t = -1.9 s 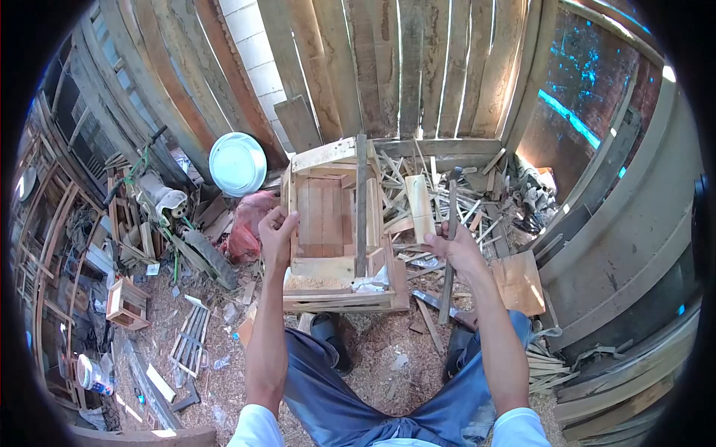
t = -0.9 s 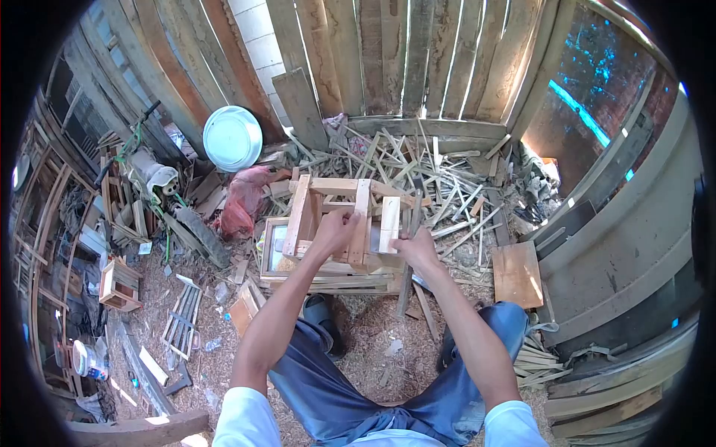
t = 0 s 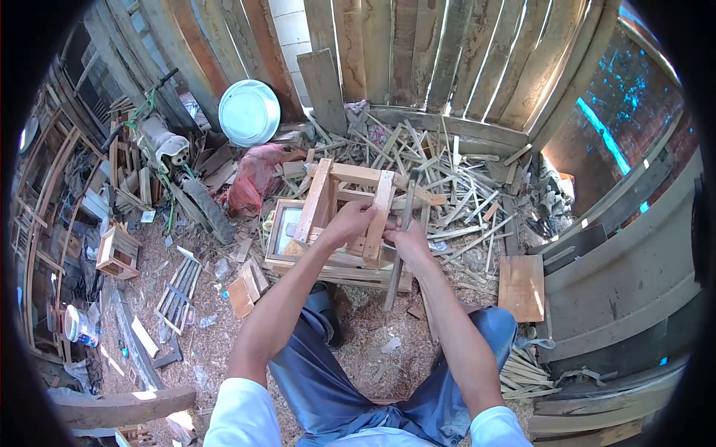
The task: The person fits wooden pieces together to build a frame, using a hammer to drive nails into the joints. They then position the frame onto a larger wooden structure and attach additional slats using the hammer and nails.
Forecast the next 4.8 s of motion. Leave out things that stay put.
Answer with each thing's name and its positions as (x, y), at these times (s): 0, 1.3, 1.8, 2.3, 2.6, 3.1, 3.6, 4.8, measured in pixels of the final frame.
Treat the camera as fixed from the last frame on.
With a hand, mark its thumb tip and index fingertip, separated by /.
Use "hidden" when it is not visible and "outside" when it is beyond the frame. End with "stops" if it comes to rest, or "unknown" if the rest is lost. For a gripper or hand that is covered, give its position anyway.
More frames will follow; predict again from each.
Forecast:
short pale wood block: hidden (352, 206) (363, 217) (363, 215) (364, 214) (365, 212) (378, 237) (407, 321)
hammer: (402, 239) (424, 250) (428, 250) (428, 248) (434, 251) (447, 252) (499, 289) (438, 311)
left hand: (376, 206)/(376, 212) (353, 202)/(346, 197) (375, 207)/(375, 201) (379, 206)/(386, 205) (373, 207)/(375, 210) (363, 202)/(362, 206) (367, 221)/(368, 219) (401, 323)/(399, 319)
right hand: (384, 230)/(388, 225) (409, 227)/(408, 227) (412, 236)/(413, 236) (411, 240)/(416, 239) (418, 236)/(421, 235) (433, 221)/(436, 223) (493, 265)/(490, 270) (431, 319)/(444, 315)

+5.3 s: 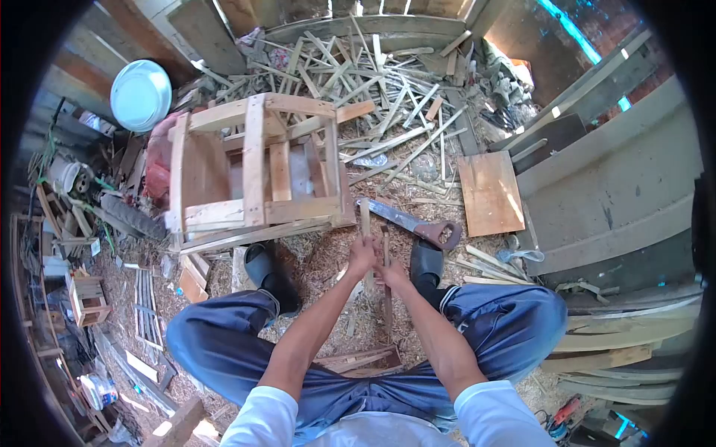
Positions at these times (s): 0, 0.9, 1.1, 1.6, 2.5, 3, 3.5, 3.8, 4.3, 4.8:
small wooden stool frame: (257, 165) (257, 165) (257, 165) (257, 165) (253, 165) (250, 162) (249, 164) (245, 165) stops
hammer: (387, 285) (380, 271) stops
long grey wooden slat: (366, 240) (324, 198) (270, 174) (202, 151) (250, 143) (266, 158) (252, 177) (250, 181) (247, 188) (245, 187)
left hand: (371, 231)/(374, 238) (312, 197)/(305, 185) (238, 157)/(228, 152) (125, 167)/(131, 157) (188, 187)/(178, 177) (189, 189)/(185, 181) (177, 197)/(176, 186) (179, 211)/(183, 196) (175, 201)/(184, 191) (174, 201)/(183, 191)
right hand: (369, 260)/(375, 255) (328, 197)/(324, 177) (323, 204)/(305, 186) (251, 170)/(230, 127) (291, 152)/(287, 122) (309, 163)/(300, 134) (293, 184)/(280, 156) (289, 188)/(278, 162) stops

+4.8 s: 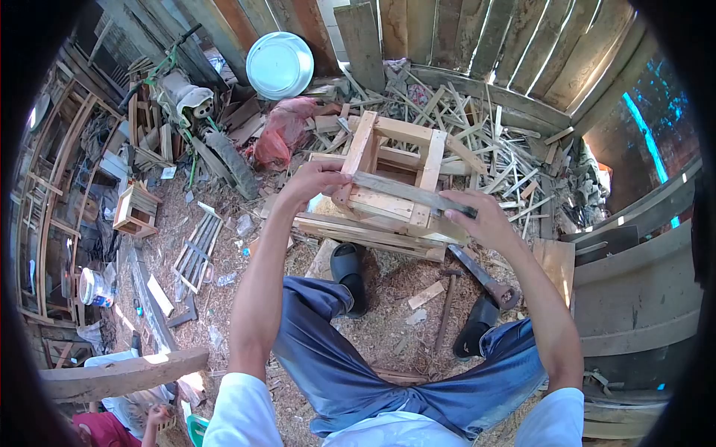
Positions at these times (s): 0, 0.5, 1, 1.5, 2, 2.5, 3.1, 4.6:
long grey wooden slat: (413, 194) (414, 195) (414, 196) (413, 207) (413, 213) (412, 215) (404, 209) (410, 194)
left hand: (351, 174)/(353, 171) (350, 175)/(350, 170) (350, 175)/(350, 170) (350, 175)/(351, 169) (352, 191)/(349, 169) (350, 195)/(350, 169) (351, 190)/(352, 167) (358, 182)/(351, 165)
right hand: (452, 211)/(447, 190) (453, 211)/(447, 191) (455, 215)/(448, 195) (451, 224)/(445, 204) (449, 227)/(442, 207) (449, 232)/(441, 209) (441, 227)/(437, 206) (448, 211)/(443, 184)

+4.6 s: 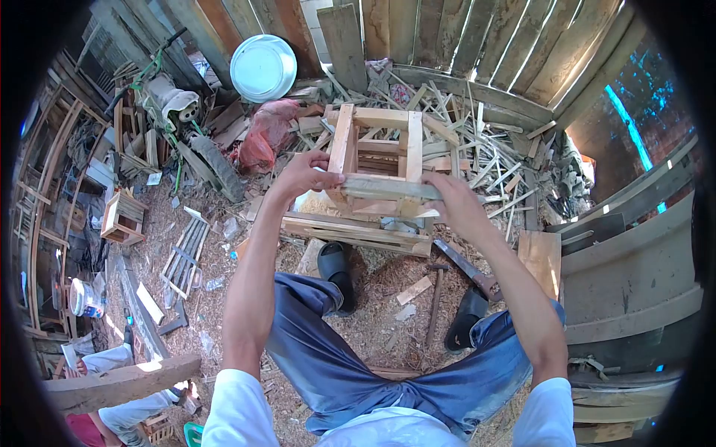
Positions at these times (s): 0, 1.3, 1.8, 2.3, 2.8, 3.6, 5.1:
long grey wooden slat: (394, 188) (400, 202) (400, 204) (400, 203) (407, 193) (406, 197) (397, 199)
left hand: (343, 177)/(335, 162) (347, 193)/(343, 173) (345, 195)/(340, 173) (345, 195)/(343, 174) (338, 196)/(342, 173) (340, 195)/(343, 174) (355, 202)/(365, 181)
right hand: (432, 202)/(426, 177) (436, 211)/(434, 195) (437, 213)/(436, 197) (436, 213)/(434, 197) (445, 203)/(444, 187) (443, 206)/(442, 191) (433, 207)/(431, 191)

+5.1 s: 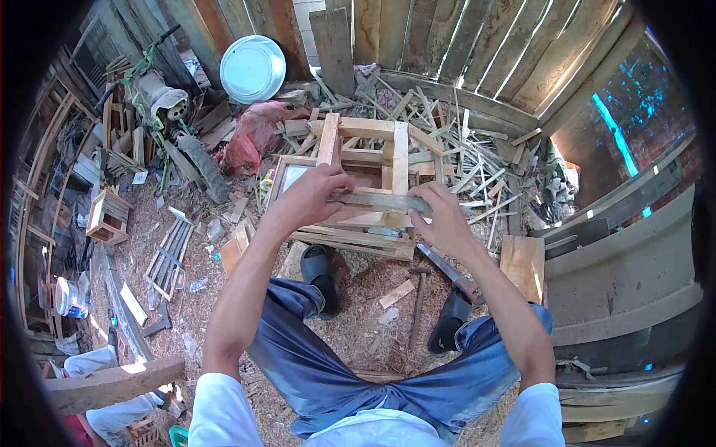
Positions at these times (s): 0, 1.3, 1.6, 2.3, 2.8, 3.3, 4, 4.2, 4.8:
left hand: (339, 204)/(349, 184) (339, 213)/(348, 195) (338, 212)/(350, 194) (338, 215)/(350, 195) (327, 190)/(329, 173) (335, 212)/(336, 193) stops

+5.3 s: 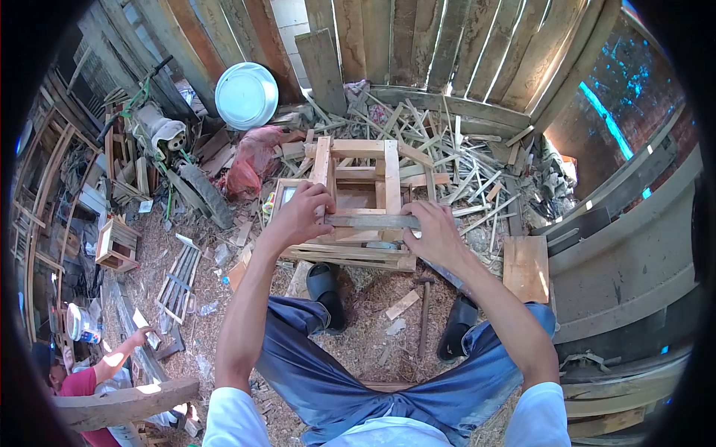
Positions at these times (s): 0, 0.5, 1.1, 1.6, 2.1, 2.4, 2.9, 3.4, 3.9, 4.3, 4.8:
long grey wooden slat: (373, 221) (372, 222) (375, 218) (380, 220) (376, 217) (379, 203) (378, 220) stops
left hand: (331, 231)/(329, 210) (329, 230)/(327, 211) (393, 225)/(390, 215) (390, 230)/(389, 217) (314, 190)/(302, 174) (315, 194)/(313, 200) (317, 198)/(316, 207) (340, 217)/(342, 187) (346, 232)/(347, 212) (346, 234)/(345, 214) (332, 229)/(336, 210)

